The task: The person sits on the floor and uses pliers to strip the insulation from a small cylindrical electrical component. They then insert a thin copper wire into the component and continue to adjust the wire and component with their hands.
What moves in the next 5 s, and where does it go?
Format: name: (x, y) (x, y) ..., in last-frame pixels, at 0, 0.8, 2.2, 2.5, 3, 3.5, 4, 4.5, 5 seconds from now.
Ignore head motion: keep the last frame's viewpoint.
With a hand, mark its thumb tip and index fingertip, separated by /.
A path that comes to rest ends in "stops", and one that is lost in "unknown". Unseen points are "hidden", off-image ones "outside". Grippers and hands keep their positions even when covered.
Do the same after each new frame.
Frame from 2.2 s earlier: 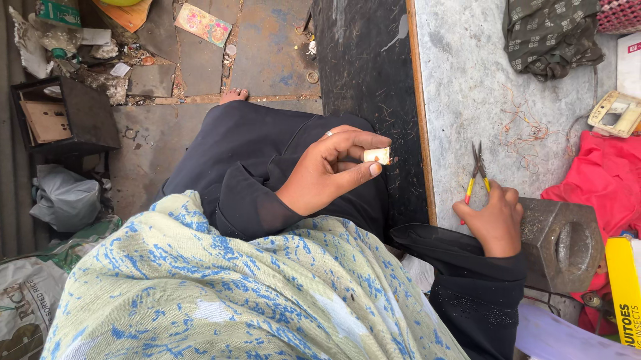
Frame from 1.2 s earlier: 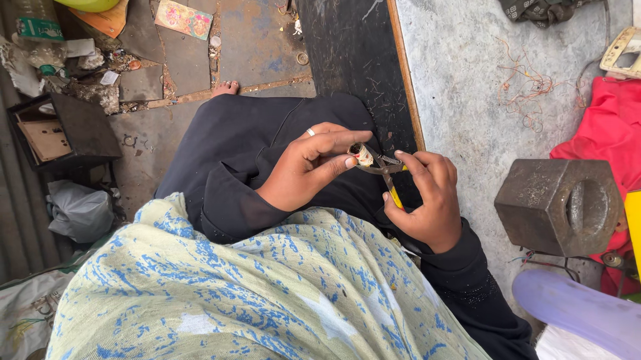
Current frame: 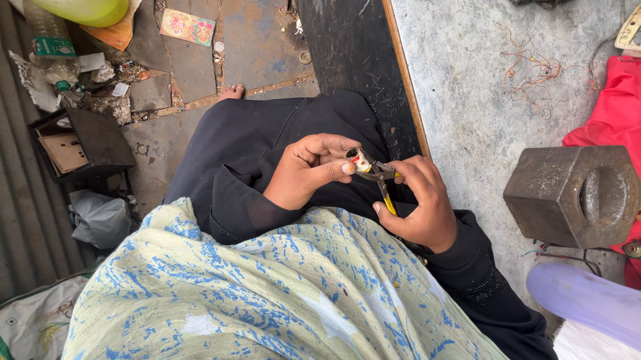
left hand: (347, 164)/(355, 146) (343, 160)/(351, 142) (352, 173)/(357, 159) (354, 176)/(359, 160) (357, 179)/(361, 164) (355, 172)/(362, 154) stops
right hand: (378, 204)/(388, 167) (379, 194)/(386, 167) (379, 195)/(382, 169) (371, 208)/(376, 174) (375, 214)/(376, 192) (376, 207)/(375, 194) (369, 208)/(367, 184) (377, 203)/(371, 198) (372, 203)/(370, 190)

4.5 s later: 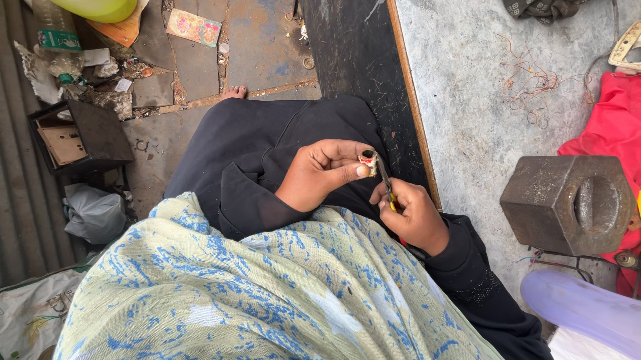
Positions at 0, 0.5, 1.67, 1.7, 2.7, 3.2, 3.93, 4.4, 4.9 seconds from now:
small cylindrical coil component: (369, 160) (370, 163) (376, 170) (377, 168) (377, 182) (382, 188) (382, 173) stops
pliers with red and yellow handles: (389, 187) (386, 187) (391, 183) (392, 181) (475, 130) stops
left hand: (361, 170)/(368, 154) (363, 174)/(371, 157) (367, 178)/(377, 160) (368, 179)/(378, 160) (375, 190)/(375, 175) (377, 198)/(384, 176) (378, 186)/(382, 167) (371, 173)/(384, 167) (369, 170)/(382, 166)
right hand: (382, 205)/(375, 200) (377, 205)/(376, 191) (382, 188)/(392, 186) (382, 188)/(391, 185) (392, 185)/(392, 175) (394, 189)/(398, 185) (392, 181)/(394, 172) (395, 177)/(394, 173) (387, 183)/(387, 182)

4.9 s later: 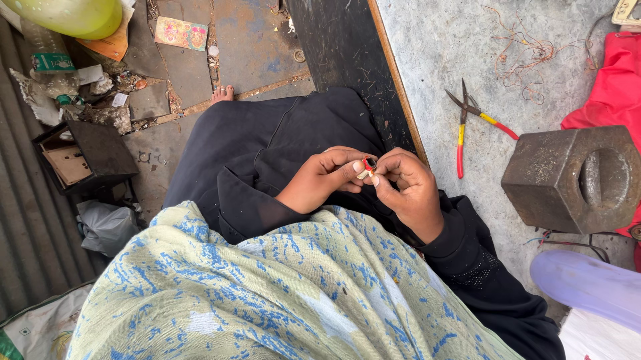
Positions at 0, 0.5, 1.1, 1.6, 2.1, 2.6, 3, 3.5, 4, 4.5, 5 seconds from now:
small cylindrical coil component: (367, 168) (365, 165) (361, 164) (365, 163) (355, 162) (359, 157) (362, 165) (365, 169) (366, 168) (364, 179) (365, 172)
left hand: (357, 166)/(371, 159) (357, 170)/(373, 161) (362, 171)/(369, 152) (359, 170)/(370, 157) (359, 166)/(368, 154) (353, 167)/(365, 138) (361, 179)/(368, 152) (358, 173)/(368, 153) (362, 177)/(371, 154) (362, 191)/(372, 169) (360, 181)/(368, 165)
right hand: (376, 178)/(376, 176) (381, 177)/(382, 175) (376, 181)/(375, 164) (377, 172)/(375, 168) (372, 174)/(375, 172) (380, 164)/(383, 149) (371, 172)/(375, 161) (373, 175)/(377, 165) (375, 172)/(378, 162) (376, 177)/(374, 172) (377, 175)/(375, 172)

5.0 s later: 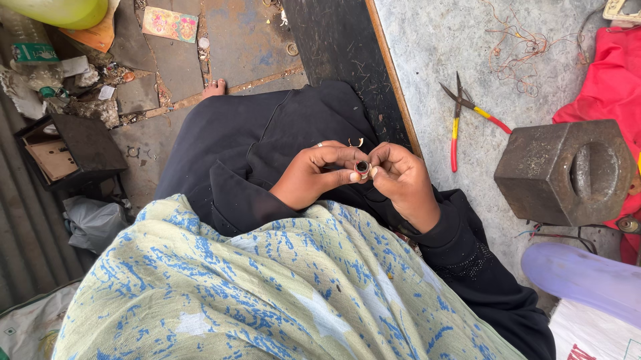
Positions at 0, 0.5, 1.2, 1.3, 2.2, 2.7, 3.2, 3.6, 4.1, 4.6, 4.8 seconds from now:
left hand: (357, 177)/(365, 161) (355, 173)/(363, 144) (358, 172)/(367, 152) (358, 172)/(369, 151) (355, 179)/(361, 157) (358, 183)/(364, 171) (357, 184)/(359, 172) (359, 186)/(365, 172) (358, 186)/(358, 174) (363, 193)/(365, 176) (366, 193)/(369, 174)
right hand: (374, 171)/(372, 168) (372, 164)/(374, 159) (378, 163)/(379, 161) (387, 157)/(388, 152) (370, 172)/(370, 163) (371, 174)/(373, 169) (365, 178)/(367, 172) (370, 174)/(373, 167) (363, 179)/(370, 174) (367, 181)/(378, 178) (371, 180)/(382, 178)

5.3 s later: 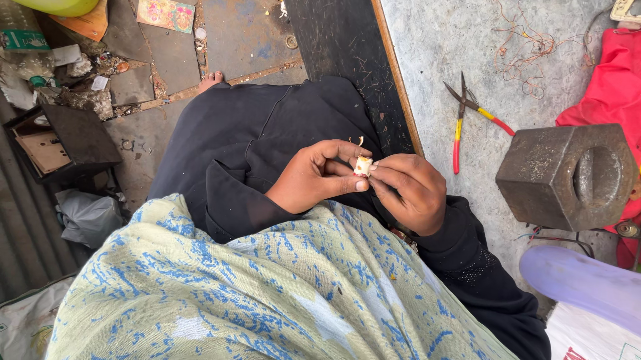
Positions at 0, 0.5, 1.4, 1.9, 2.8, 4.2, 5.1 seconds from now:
left hand: (360, 182)/(366, 158) (368, 192)/(368, 174) (357, 180)/(375, 161) (357, 167)/(361, 148) (357, 179)/(359, 167) (359, 182)/(368, 164) (358, 184)/(360, 165)
right hand: (369, 174)/(373, 168) (373, 179)/(384, 175) (393, 163)/(397, 159) (382, 166)/(383, 156) (374, 170)/(372, 168) (372, 174)/(374, 167) (369, 172)/(371, 165)

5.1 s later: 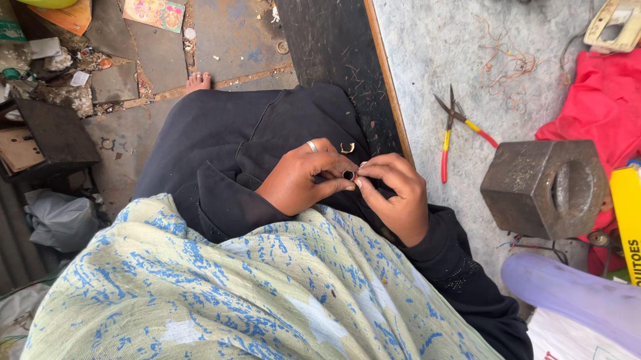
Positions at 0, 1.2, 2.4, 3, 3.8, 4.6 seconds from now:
left hand: (349, 190)/(352, 172) (343, 176)/(352, 163) (352, 189)/(352, 178) (342, 177)/(354, 163) (350, 188)/(351, 172) (350, 173)/(358, 161)
right hand: (360, 178)/(362, 172) (369, 169)/(370, 161) (376, 173)/(376, 168) (375, 166)/(367, 161) (369, 172)/(370, 169) (366, 183)/(361, 170)

